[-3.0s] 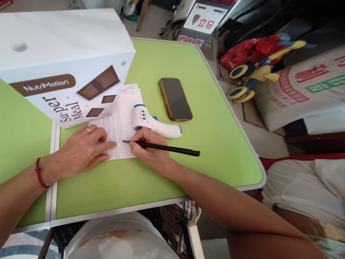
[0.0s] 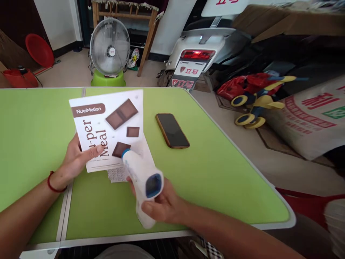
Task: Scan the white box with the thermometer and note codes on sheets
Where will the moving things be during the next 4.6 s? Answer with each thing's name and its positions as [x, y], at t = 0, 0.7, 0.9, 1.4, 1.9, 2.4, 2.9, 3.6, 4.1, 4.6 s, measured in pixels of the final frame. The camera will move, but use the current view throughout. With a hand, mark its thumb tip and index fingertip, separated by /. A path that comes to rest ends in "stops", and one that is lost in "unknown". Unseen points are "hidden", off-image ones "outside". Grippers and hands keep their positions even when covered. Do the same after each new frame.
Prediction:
white NutriMotion box: [109, 130] [115, 136] [115, 137] [115, 136] [116, 136] [115, 137] [100, 119] [87, 116] [79, 118] [93, 115]
white and blue infrared thermometer: [143, 184] [131, 181] [133, 180] [134, 180] [134, 180] [133, 182] [167, 144] [159, 151] [160, 151] [165, 153]
black pen: hidden hidden hidden hidden hidden hidden [141, 186] [141, 186] [141, 186] [145, 178]
left hand: [104, 147]/[97, 135] [110, 152]/[103, 142] [110, 151]/[103, 140] [111, 152]/[102, 137] [110, 152]/[102, 136] [110, 153]/[101, 135] [104, 148]/[96, 132] [95, 142]/[86, 127] [85, 138]/[76, 127] [105, 159]/[103, 146]
right hand: [136, 202]/[140, 195] [125, 199]/[132, 192] [127, 198]/[132, 192] [128, 198]/[133, 192] [126, 199]/[131, 193] [127, 201]/[131, 193] [156, 163]/[156, 161] [162, 159]/[158, 151] [157, 162]/[156, 145] [141, 170]/[133, 163]

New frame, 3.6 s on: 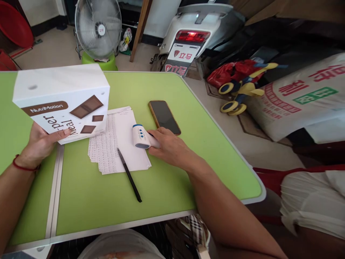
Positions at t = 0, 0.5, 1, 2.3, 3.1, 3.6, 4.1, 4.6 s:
white NutriMotion box: [64, 102] [54, 104] [72, 101] stops
black pen: [129, 175] [129, 175] [133, 167] [154, 164] stops
left hand: [75, 132]/[64, 116] [64, 128]/[53, 116] [88, 150]/[83, 136] [109, 165]/[116, 159] stops
right hand: [150, 147]/[146, 139] [145, 150]/[144, 132] [128, 159]/[119, 153] [126, 157]/[127, 161] [126, 158]/[127, 162] [126, 158]/[128, 162] stops

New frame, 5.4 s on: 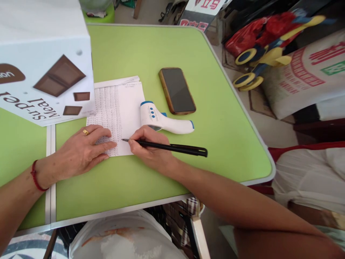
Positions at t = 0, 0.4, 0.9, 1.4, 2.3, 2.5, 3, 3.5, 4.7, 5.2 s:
white NutriMotion box: [46, 63] [46, 63] [46, 63] [46, 63] [61, 86] [74, 98] [81, 100] [82, 100] [48, 73] [24, 67]
white and blue infrared thermometer: [162, 121] [162, 121] [162, 121] [162, 121] [137, 152] [122, 161] [119, 162] [118, 163] [144, 127] [153, 118]
black pen: [164, 147] [164, 147] [145, 153] [138, 153] stops
right hand: [130, 143]/[134, 146] [131, 143]/[134, 147] [136, 136]/[126, 132] [147, 133]/[133, 122] [130, 194]/[126, 165] [120, 201]/[117, 171] [114, 198]/[110, 172] [114, 195]/[109, 174] [144, 152]/[137, 124] [157, 127]/[149, 118]

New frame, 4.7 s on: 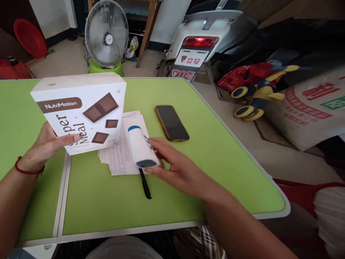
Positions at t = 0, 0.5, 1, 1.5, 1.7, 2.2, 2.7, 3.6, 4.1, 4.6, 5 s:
white NutriMotion box: [82, 112] [68, 107] [82, 104] stops
white and blue infrared thermometer: [142, 148] [153, 143] [158, 144] stops
black pen: [142, 175] [142, 175] [142, 175] [173, 159] [160, 160] [166, 160] [170, 171] [164, 171] [165, 171] [166, 172] [168, 172]
left hand: [82, 137]/[79, 120] [75, 133]/[67, 114] [89, 143]/[91, 135] [118, 186]/[124, 168] stops
right hand: [143, 168]/[139, 147] [158, 151]/[151, 143] [147, 161]/[136, 161] [146, 157]/[143, 156] [143, 153]/[133, 150] [138, 158]/[137, 157] [138, 164]/[139, 161] [136, 163]/[137, 168] [137, 164]/[138, 168] [138, 164]/[139, 168] [139, 164]/[140, 167]

